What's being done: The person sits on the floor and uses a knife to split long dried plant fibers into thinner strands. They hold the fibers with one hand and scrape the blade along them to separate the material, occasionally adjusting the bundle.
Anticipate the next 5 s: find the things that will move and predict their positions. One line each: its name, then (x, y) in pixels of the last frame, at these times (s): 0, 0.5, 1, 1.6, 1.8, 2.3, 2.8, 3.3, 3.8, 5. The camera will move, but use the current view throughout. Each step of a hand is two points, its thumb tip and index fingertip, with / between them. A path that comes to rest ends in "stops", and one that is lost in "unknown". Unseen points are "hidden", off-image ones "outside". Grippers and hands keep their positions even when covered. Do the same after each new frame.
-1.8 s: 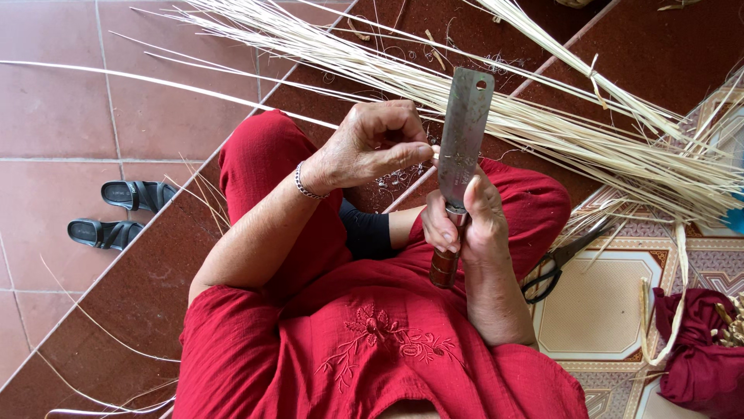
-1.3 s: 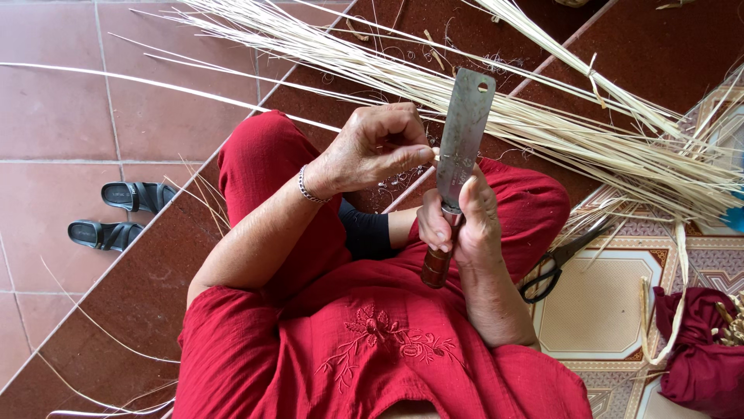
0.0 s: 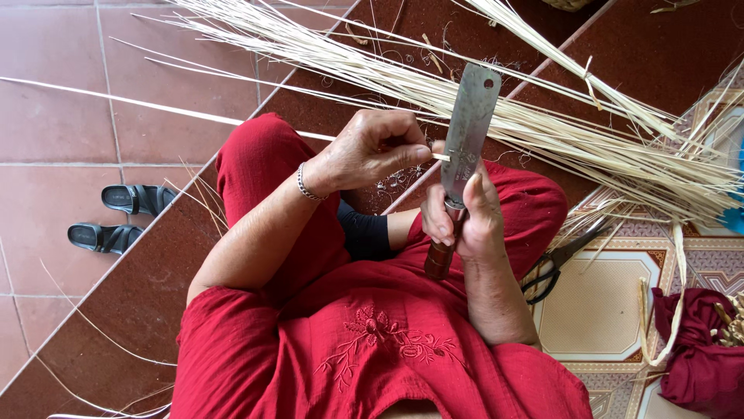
cleaver knife with wooden handle: (459, 171) (459, 169) (451, 162) (459, 166) (456, 166) (453, 160) (461, 160) (458, 166) (477, 378) (585, 262)
long pale plant fiber strip: (219, 119) (219, 115) (216, 123) (221, 120) (221, 124) (222, 125) (240, 128) (258, 113) (316, 154) (315, 179)
left hand: (428, 156)/(416, 153) (430, 155)/(412, 154) (429, 153)/(413, 152) (430, 157)/(412, 155) (431, 156)/(411, 154) (431, 152)/(421, 151) (428, 150)/(413, 156) (427, 169)/(409, 168) (392, 345)/(415, 330) (425, 283)/(375, 241)
right hand: (485, 176)/(443, 148) (484, 170)/(436, 150) (474, 165)/(429, 149) (485, 170)/(430, 152) (482, 167)/(429, 152) (474, 161)/(437, 148) (489, 161)/(435, 144) (480, 188)/(431, 165) (505, 384)/(437, 367) (615, 286)/(542, 313)

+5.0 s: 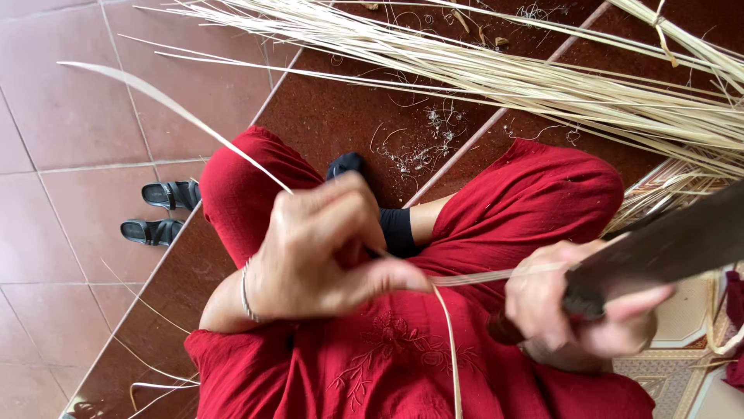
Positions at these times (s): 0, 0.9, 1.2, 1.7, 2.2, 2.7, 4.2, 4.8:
cleaver knife with wooden handle: (628, 265) (468, 280) (481, 274) (526, 192) (547, 149) (445, 173) (516, 71) (535, 43)
long pale plant fiber strip: (285, 189) (335, 229) (362, 232) (343, 211) (326, 161) (353, 155) (330, 87) (332, 65)
left hand: (417, 296)/(358, 251) (421, 289)/(359, 249) (400, 266)/(358, 232) (414, 216)/(358, 218) (386, 171)/(334, 164) (410, 166)/(364, 159) (382, 86)/(330, 90) (358, 63)/(319, 72)
right hand: (668, 299)/(566, 326) (493, 306)/(437, 265) (505, 299)/(444, 260) (549, 224)/(488, 190) (576, 175)/(514, 140) (478, 182)/(419, 171) (549, 65)/(492, 52) (563, 29)/(517, 26)

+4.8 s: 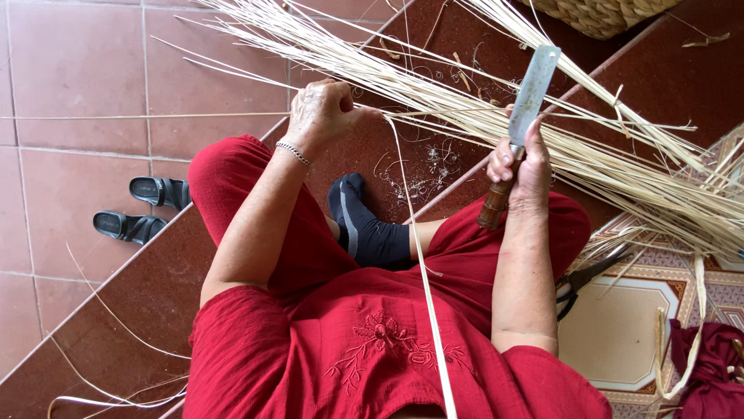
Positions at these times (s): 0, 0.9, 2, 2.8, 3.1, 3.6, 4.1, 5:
cleaver knife with wooden handle: (520, 128) (531, 118) (464, 165) (442, 380) (543, 364) (569, 206) (540, 166) (557, 136)
long pale plant fiber strip: (355, 112) (353, 103) (432, 144) (364, 336) (432, 272) (410, 191) (409, 166) (378, 127)
left hand: (376, 115)/(341, 115) (362, 106)/(341, 107) (447, 150)/(428, 143) (351, 348)/(358, 302) (375, 205)/(361, 183) (411, 189)/(392, 176) (407, 158)/(398, 155) (373, 123)/(368, 122)
right hand: (542, 122)/(506, 114) (553, 106)/(524, 97) (489, 169)/(443, 151) (465, 393)/(404, 357) (554, 347)/(486, 320) (596, 224)/(541, 191) (569, 172)/(519, 150) (583, 129)/(548, 115)

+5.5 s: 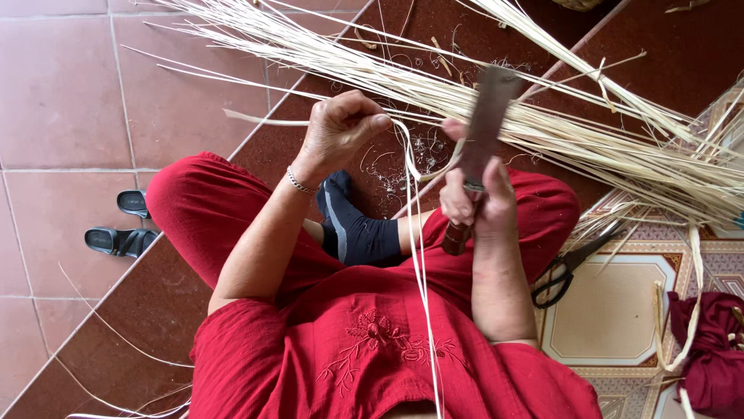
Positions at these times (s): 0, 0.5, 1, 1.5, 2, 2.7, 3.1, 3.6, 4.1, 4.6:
cleaver knife with wooden handle: (478, 157) (438, 155) (451, 131) (458, 114) (469, 113) (421, 146) (389, 197) (379, 380) (515, 211) (527, 149)
long pale plant fiber strip: (395, 122) (414, 131) (404, 122) (382, 112) (371, 110) (498, 114) (453, 224) (396, 389) (404, 230) (384, 184)
left hand: (388, 120)/(380, 121) (405, 131)/(393, 128) (385, 121)/(385, 125) (371, 115)/(367, 112) (357, 110)/(354, 107) (393, 134)/(389, 132) (377, 218)/(370, 213) (338, 346)/(343, 321) (386, 220)/(374, 203) (352, 166)/(344, 162)
right hand: (503, 166)/(449, 128) (456, 158)/(423, 137) (469, 128)/(428, 124) (476, 99)/(442, 97) (489, 93)/(459, 94) (439, 139)/(403, 134) (437, 226)/(406, 230) (422, 383)/(357, 363) (540, 227)/(468, 219) (561, 156)/(497, 151)

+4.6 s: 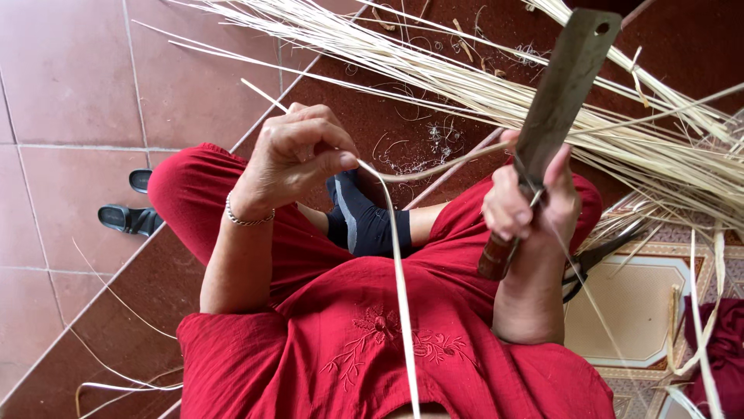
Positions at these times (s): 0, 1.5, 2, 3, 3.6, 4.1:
cleaver knife with wooden handle: (541, 145) (461, 129) (473, 118) (480, 102) (490, 96) (498, 89)
long pale plant fiber strip: (389, 178) (385, 134) (380, 125) (378, 122) (373, 111) (365, 106)
left hand: (358, 159)/(350, 154) (371, 134)/(376, 120) (371, 122)/(377, 108) (365, 128)/(365, 123) (362, 120)/(369, 110) (350, 115)/(353, 113)
right hand: (577, 155)/(509, 147) (487, 120)/(438, 115) (497, 101)/(455, 97) (503, 82)/(466, 83) (513, 78)/(479, 78) (523, 74)/(490, 75)

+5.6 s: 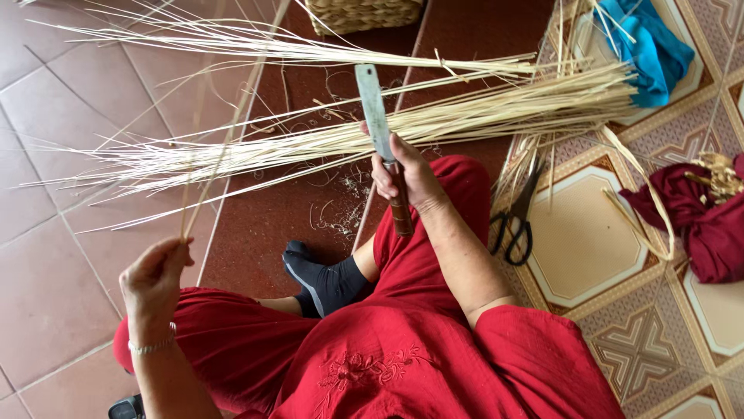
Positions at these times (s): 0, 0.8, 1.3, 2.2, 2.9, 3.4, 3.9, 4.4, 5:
cleaver knife with wooden handle: (384, 142) (328, 76) (299, 141) (323, 175) (331, 155) (317, 152) (381, 111) (438, 80) (400, 84)
long pale plant fiber strip: (232, 128) (281, 260) (272, 226) (264, 184) (291, 174) (297, 173) (292, 153) (109, 201) (122, 201)
left hand: (183, 246)/(185, 238) outside/(182, 410) outside (245, 259)/(248, 253) (225, 284)/(236, 278) (239, 290)/(252, 284) (190, 298)/(198, 286) (59, 336)/(70, 328) (86, 321)/(84, 314)
right hand: (395, 137)/(358, 130) (336, 55)/(314, 40) (277, 149)/(269, 128) (327, 170)/(309, 147) (338, 148)/(307, 144) (325, 143)/(293, 132) (377, 98)/(365, 76) (443, 61)/(428, 53) (402, 72)/(385, 52)

